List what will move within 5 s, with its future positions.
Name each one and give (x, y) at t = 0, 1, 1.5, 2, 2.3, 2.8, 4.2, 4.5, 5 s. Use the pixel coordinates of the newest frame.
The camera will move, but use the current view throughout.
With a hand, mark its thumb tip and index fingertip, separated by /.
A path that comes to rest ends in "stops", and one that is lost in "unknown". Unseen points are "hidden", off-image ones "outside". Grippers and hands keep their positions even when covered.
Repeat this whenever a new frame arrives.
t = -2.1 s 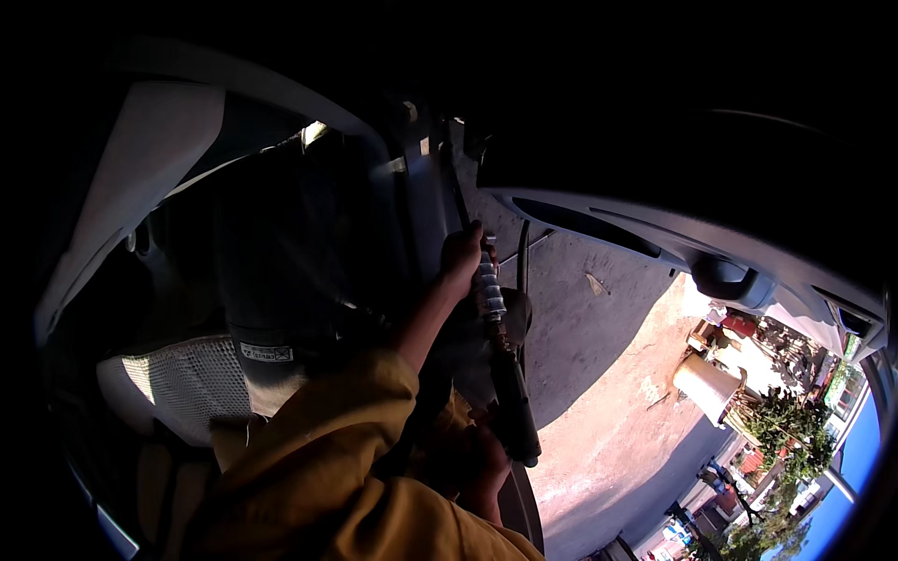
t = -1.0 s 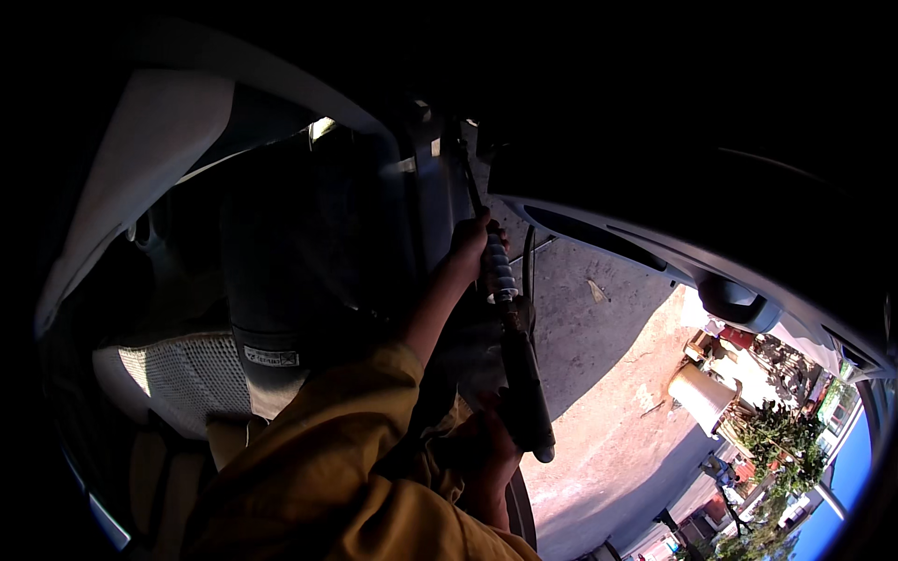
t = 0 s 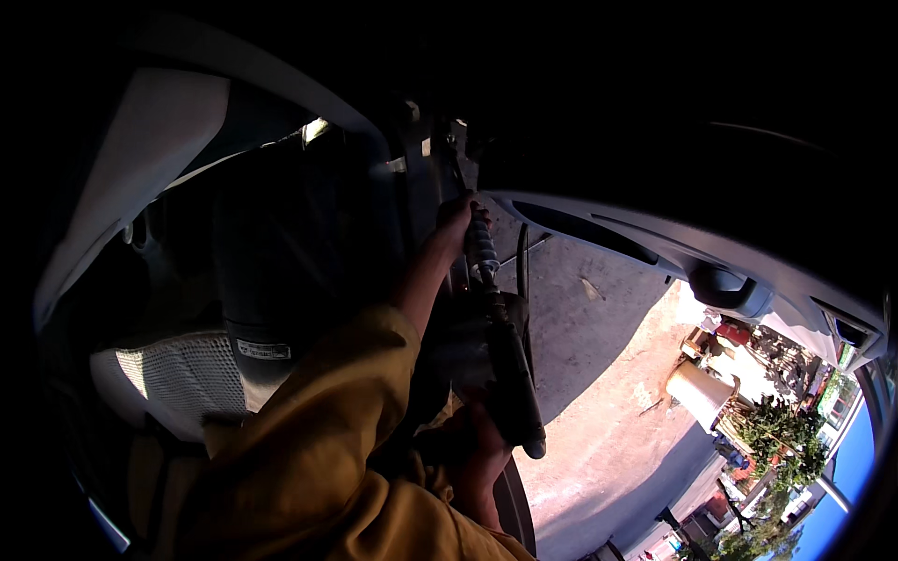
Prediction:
slide-hammer dent puller welding gun: (490, 283) (493, 287) (494, 288) (488, 283) (501, 306) (495, 297) (491, 281) stops
left hand: (472, 189)/(476, 203) (478, 210)/(484, 224) (477, 207)/(482, 222) (468, 183)/(475, 204) (484, 221)/(489, 241) (483, 225)/(488, 240) (474, 197)/(482, 211) stops
right hand: (475, 406)/(475, 392) (485, 408)/(491, 388) (485, 406)/(493, 386) (488, 407)/(493, 387) (491, 424)/(496, 409) (486, 423)/(489, 407) (475, 396)/(481, 380) (474, 394)/(480, 377) (472, 392)/(472, 379)

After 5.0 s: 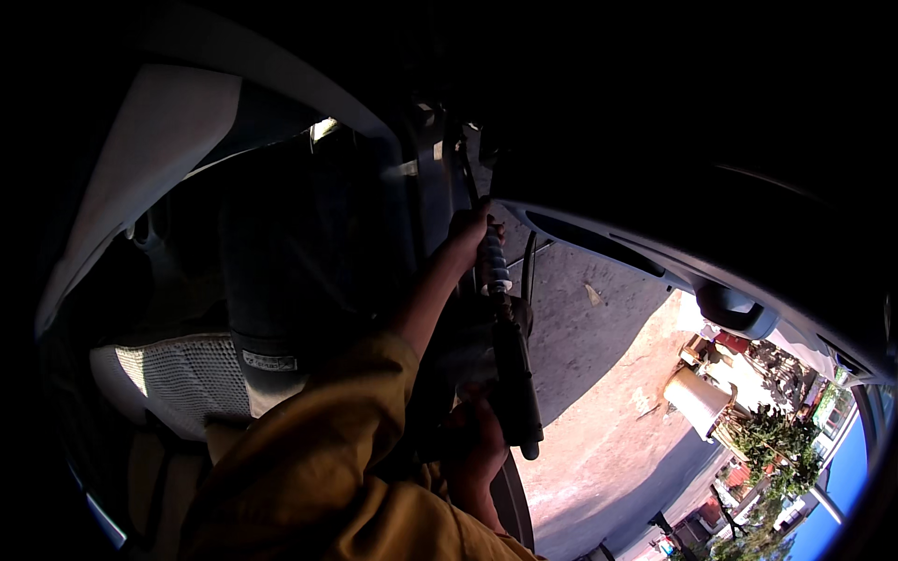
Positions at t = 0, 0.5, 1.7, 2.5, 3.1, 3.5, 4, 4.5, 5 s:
right hand: (481, 401)/(481, 387) (473, 407)/(470, 394) (476, 405)/(472, 393) (473, 399)/(478, 387) (475, 403)/(472, 392) (467, 403)/(464, 392) stops

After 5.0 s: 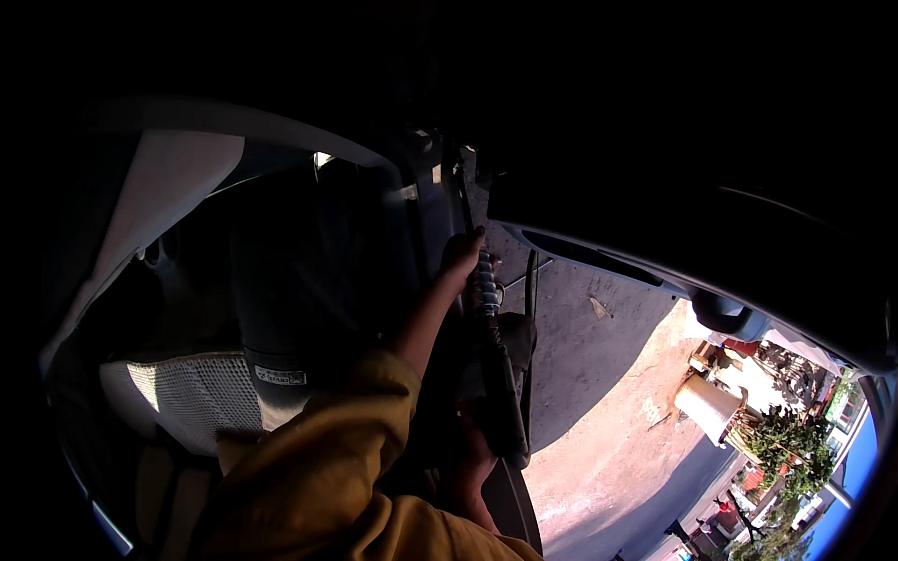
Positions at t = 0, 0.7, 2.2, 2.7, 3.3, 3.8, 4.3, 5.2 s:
slide-hammer dent puller welding gun: (488, 309) (494, 297) (546, 428) (592, 423) (711, 470) (792, 450) (821, 362) (814, 335)
brown car rear door: (681, 245) (681, 245) (681, 245) (681, 245) (681, 245) (681, 245) (807, 128) (350, 510)
left hand: (483, 233)/(484, 243) (470, 213)/(485, 231) (470, 290)/(494, 330) (500, 302)/(520, 339) (724, 429)/(704, 443) (804, 446)/(798, 446) (875, 318)/(885, 305) outside
right hand: (465, 416)/(463, 406) (480, 415)/(484, 405) (535, 485)/(524, 482) (550, 493)/(540, 490) (592, 509)/(593, 502) (722, 454)/(725, 448) (771, 394)/(769, 401) (772, 380)/(770, 393)

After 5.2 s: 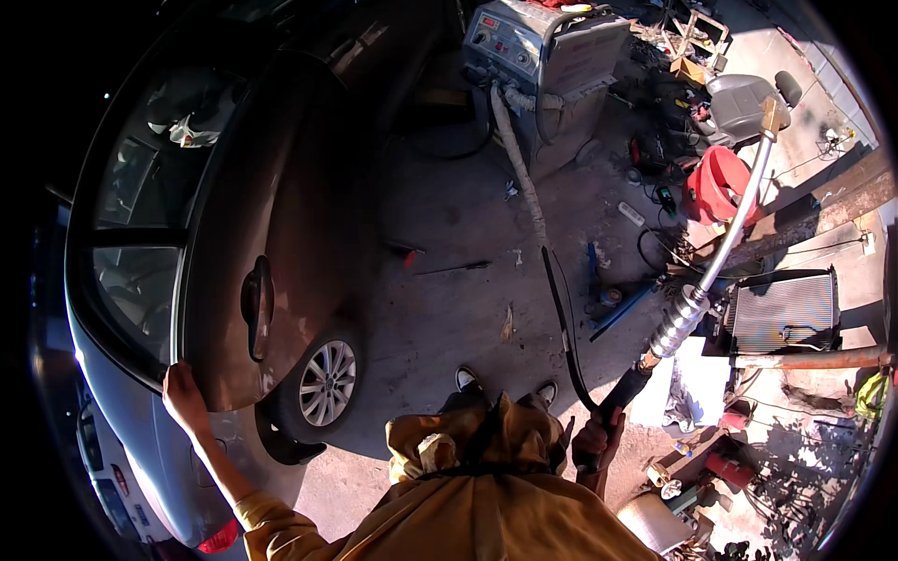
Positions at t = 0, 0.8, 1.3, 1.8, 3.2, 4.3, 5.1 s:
slide-hammer dent puller welding gun: (683, 316) (479, 248) (499, 231) (483, 254) (465, 221) stops
brown car rear door: (239, 231) (286, 180) (323, 191) stops
steel claw hammer: (400, 242) (400, 242) (400, 242) (400, 242) (390, 219) (388, 187) (397, 180)
left hand: (180, 363)/(188, 369) (348, 272)/(348, 274) (368, 236)/(363, 220) (360, 232)/(362, 225) (354, 242)/(356, 238) (358, 235)/(359, 233) unknown
right hand: (623, 411)/(607, 424) (549, 298)/(544, 299) (548, 251)/(545, 255) (545, 249)/(548, 256) (390, 225)/(392, 229) (385, 191)/(384, 193) (388, 184)/(387, 189)

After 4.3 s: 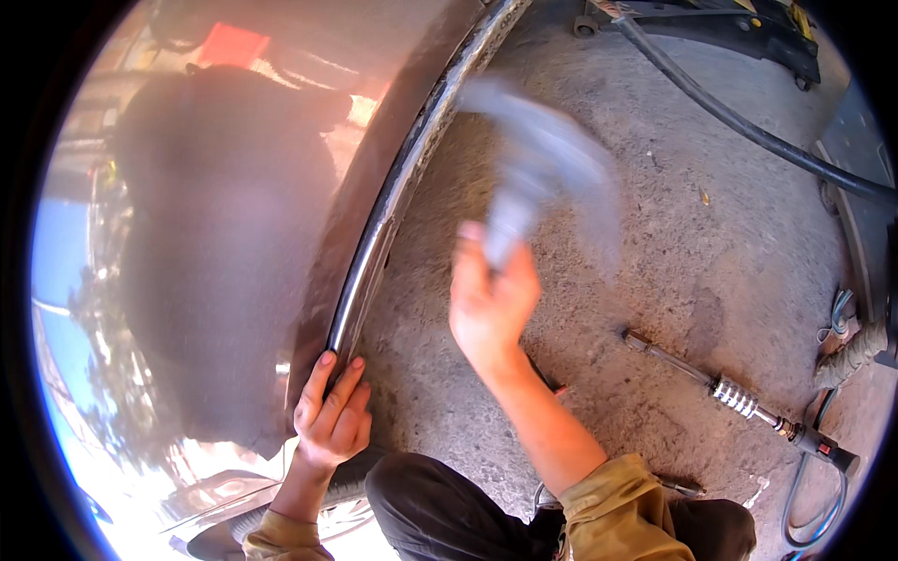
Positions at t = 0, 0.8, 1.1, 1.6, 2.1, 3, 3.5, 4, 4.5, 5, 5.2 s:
steel claw hammer: (511, 217) (562, 189) (535, 191) (620, 293) (519, 216) (530, 254) (557, 234) (589, 308) (526, 248) (554, 292) (508, 252)
right hand: (488, 237)/(483, 244) (508, 205)/(504, 222) (492, 217)/(495, 226) (489, 235)/(490, 244) (474, 246)/(478, 258) (501, 268)/(502, 275) (505, 251)/(503, 266) (512, 274)/(506, 288) (491, 268)/(492, 273) (491, 287)/(487, 306) (473, 272)/(482, 286)

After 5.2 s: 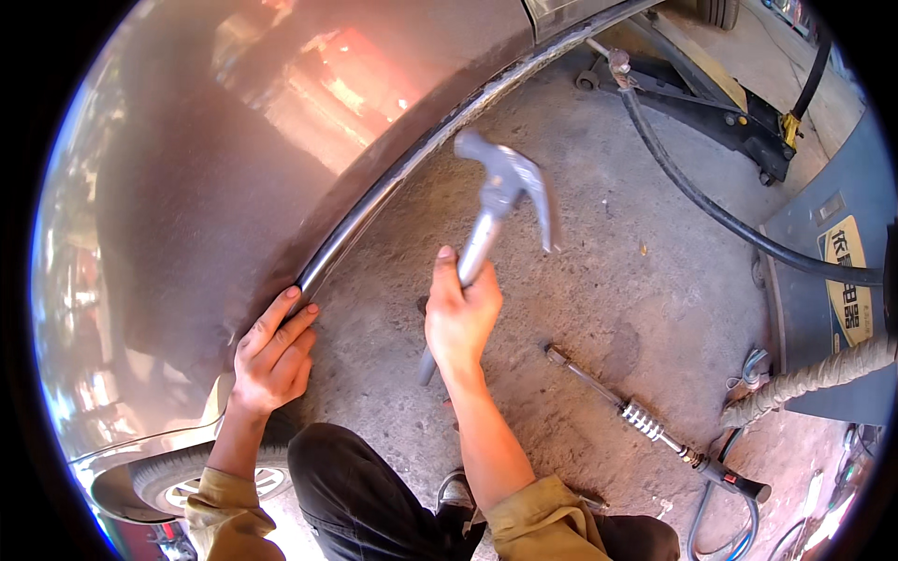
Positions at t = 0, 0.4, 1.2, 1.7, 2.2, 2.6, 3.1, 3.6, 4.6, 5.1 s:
steel claw hammer: (483, 238) (642, 269) (617, 260) (525, 171) (565, 187) (602, 232) (515, 182) (521, 214) (581, 223) (549, 165)
left hand: (298, 343)/(305, 333) (296, 342)/(304, 333) (293, 340)/(300, 333) (292, 342)/(300, 335) (290, 342)/(299, 337) (291, 340)/(299, 336) (295, 335)/(302, 333) (297, 345)/(307, 329) (351, 321)/(362, 295) (385, 267)/(392, 253)
right hand: (448, 248)/(449, 264) (653, 289)/(564, 260) (593, 241)/(535, 227) (523, 187)/(512, 207) (550, 206)/(519, 211) (559, 227)/(520, 237) (504, 195)/(496, 208) (507, 230)/(488, 253) (574, 227)/(528, 255) (539, 171)/(510, 201)

